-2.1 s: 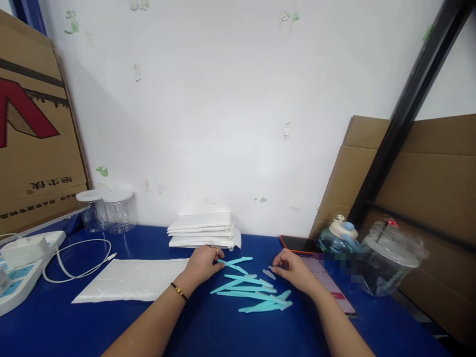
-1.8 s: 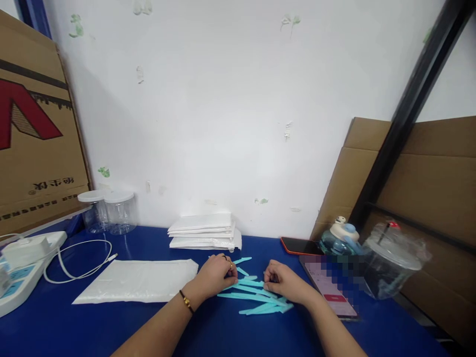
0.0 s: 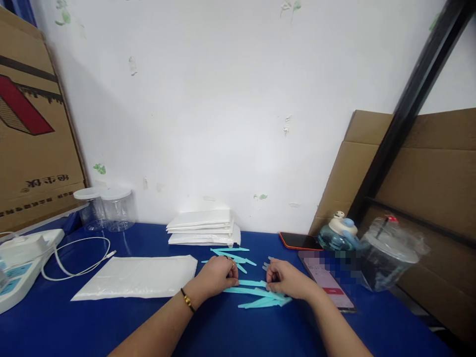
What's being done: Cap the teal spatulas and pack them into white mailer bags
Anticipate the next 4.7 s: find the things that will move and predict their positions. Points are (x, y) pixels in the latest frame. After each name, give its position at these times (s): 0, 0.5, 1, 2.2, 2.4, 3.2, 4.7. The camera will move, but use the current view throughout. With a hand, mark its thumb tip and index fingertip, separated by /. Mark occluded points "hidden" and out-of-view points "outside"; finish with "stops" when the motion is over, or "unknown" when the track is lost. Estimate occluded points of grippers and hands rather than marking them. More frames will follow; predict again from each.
teal spatula: (264, 303) (264, 303) (264, 303) (264, 303) (264, 303) (264, 303) (237, 263)
teal spatula: hidden (267, 297) (267, 297) (267, 297) (267, 297) (234, 262) hidden
teal spatula: hidden (270, 295) hidden (233, 260) (234, 259) hidden hidden
teal spatula: (251, 284) (233, 258) hidden hidden hidden hidden hidden
left hand: (238, 285)/(237, 283) (221, 260)/(220, 258) (233, 289)/(232, 288) (220, 260)/(219, 264) (221, 257)/(222, 255) (229, 263)/(227, 266) (231, 268)/(230, 273)
right hand: (269, 289)/(269, 287) (278, 267)/(279, 267) (274, 298)/(274, 293) (274, 267)/(276, 268) (281, 267)/(281, 268) (279, 273)/(281, 273) (289, 277)/(287, 271)

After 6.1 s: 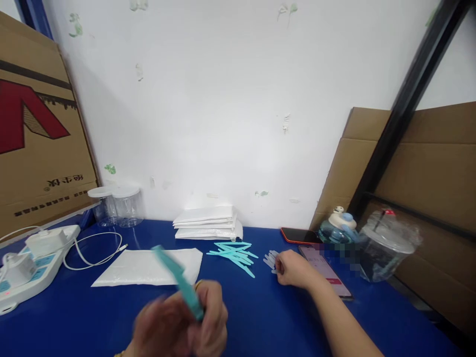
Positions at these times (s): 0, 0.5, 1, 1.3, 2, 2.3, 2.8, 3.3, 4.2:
teal spatula: (182, 283) (237, 271) (237, 276) (240, 280) (239, 295) stops
clear plastic cap: hidden (264, 271) (258, 278) (254, 282) (260, 293) stops
clear plastic cap: hidden hidden hidden hidden (275, 259) (271, 260) (262, 259) (258, 262) (254, 280)
left hand: (179, 301)/(201, 340) (232, 269)/(233, 273) (228, 275)/(230, 278) (232, 282)/(235, 283) (235, 264)/(239, 264) (238, 269)/(237, 271) (237, 267)/(236, 270) (235, 267)/(235, 268) (233, 266)/(235, 263)
right hand: (284, 275)/(279, 273) (273, 276)/(270, 278) (261, 278)/(261, 282) (259, 283)/(258, 286) (279, 263)/(278, 263) (278, 261)/(277, 264) (266, 260)/(269, 263) (268, 262)/(266, 265) (259, 275)/(256, 274)

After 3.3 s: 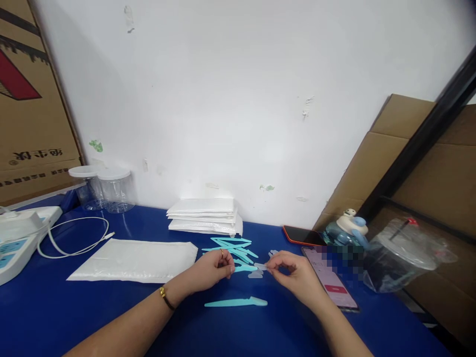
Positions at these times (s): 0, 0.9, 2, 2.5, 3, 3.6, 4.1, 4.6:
teal spatula: (239, 269) (239, 286) stops
teal spatula: hidden (235, 260) (236, 279) stops
teal spatula: hidden hidden hidden (237, 255) (233, 252) (240, 264) (243, 270) (243, 270)
clear plastic cap: (260, 267) (257, 286) stops
left hand: (233, 270)/(233, 271) (230, 267)/(233, 264) (230, 264)/(231, 258) (240, 254)/(237, 257) (238, 257)/(234, 264) (238, 265)/(241, 270) (241, 274)/(245, 275) (241, 274)/(244, 275)
right hand: (271, 268)/(269, 272) (259, 280)/(256, 278) (262, 265)/(257, 267) (265, 271)/(261, 273) (268, 262)/(268, 266) (266, 265)/(263, 264) (265, 267)/(262, 269) (264, 270)/(262, 274)

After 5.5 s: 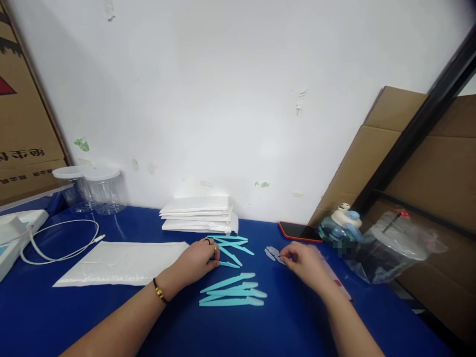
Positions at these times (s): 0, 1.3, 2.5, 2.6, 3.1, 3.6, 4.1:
teal spatula: (225, 264) (231, 275) stops
teal spatula: hidden (231, 256) (233, 266) stops
teal spatula: hidden hidden (240, 248) (240, 248) (236, 252) (240, 261) (240, 261)
clear plastic cap: (281, 258) (250, 275) (250, 275) (250, 275) (250, 275) hidden hidden
clear plastic cap: hidden (278, 251) (247, 268) (247, 268) (247, 268) hidden hidden
clear plastic cap: hidden hidden hidden (277, 251) (268, 262) (256, 262) (258, 259)
left hand: (219, 262)/(216, 263) (229, 259)/(232, 252) (232, 258)/(230, 252) (225, 252)/(224, 245) (223, 254)/(221, 260) stops
right hand: (284, 256)/(282, 259) (283, 252)/(281, 255) (266, 253)/(262, 253) (280, 246)/(276, 247) (273, 263)/(272, 262) (262, 265)/(260, 266) (261, 261)/(260, 263)

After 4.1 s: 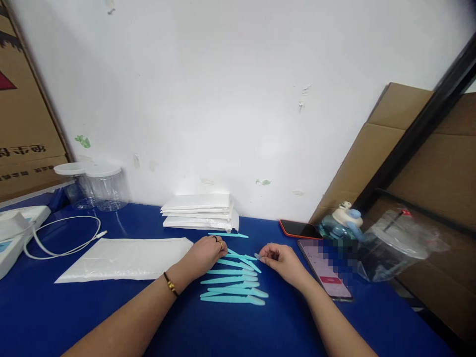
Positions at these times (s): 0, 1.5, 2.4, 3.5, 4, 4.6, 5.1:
teal spatula: (229, 234) (229, 234) (229, 234) (237, 255) (241, 259) hidden hidden
clear plastic cap: (258, 256) (256, 271) (256, 271) (256, 271) hidden hidden hidden
clear plastic cap: hidden (263, 253) (254, 260) (260, 265) hidden hidden hidden
clear plastic cap: hidden hidden (287, 250) (257, 255) (253, 261) hidden hidden
left hand: (225, 250)/(224, 257) (223, 252)/(222, 254) (223, 252)/(223, 256) (223, 251)/(228, 250) (228, 255)/(234, 251) (229, 296)/(233, 271) (237, 284)/(237, 272)
right hand: (262, 258)/(261, 260) (267, 252)/(265, 257) (260, 259)/(259, 265) (261, 254)/(258, 257) (257, 259)/(253, 262) (249, 297)/(240, 275) (256, 285)/(240, 272)

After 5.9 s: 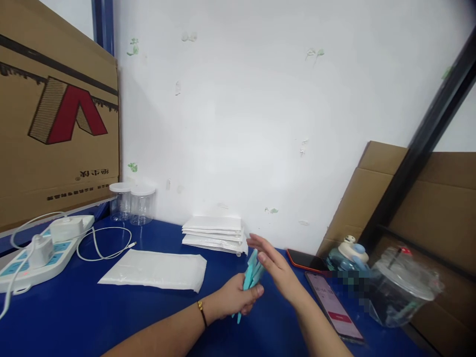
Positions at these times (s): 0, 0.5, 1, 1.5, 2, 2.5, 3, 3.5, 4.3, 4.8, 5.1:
white bubble mailer bag: (157, 270) (157, 270) (157, 270) (149, 269) (197, 260) (219, 280) (218, 284) (217, 300) (215, 292) (278, 246) (296, 233)
bunch of teal spatulas: (249, 281) (247, 289) (248, 297) (287, 277) (285, 273) (278, 211) (256, 219) (248, 242) hidden hidden hidden
left hand: (267, 289)/(255, 298) (267, 310)/(257, 305) (259, 327)/(250, 310) (190, 305)/(213, 245) (208, 273)/(223, 240) (227, 253)/(255, 254) (223, 266)/(255, 253) (216, 299)/(246, 288) (232, 252)/(238, 256) (245, 261)/(256, 282) (251, 282)/(253, 289)
right hand: (258, 255)/(250, 234) (254, 273)/(242, 256) (262, 296)/(250, 246) (290, 252)/(290, 254) (286, 249)/(284, 250) (281, 184)/(284, 196) (252, 197)/(244, 205) (227, 253)/(227, 242) (257, 259)/(249, 237) (307, 232)/(306, 234) (310, 220)/(310, 224)

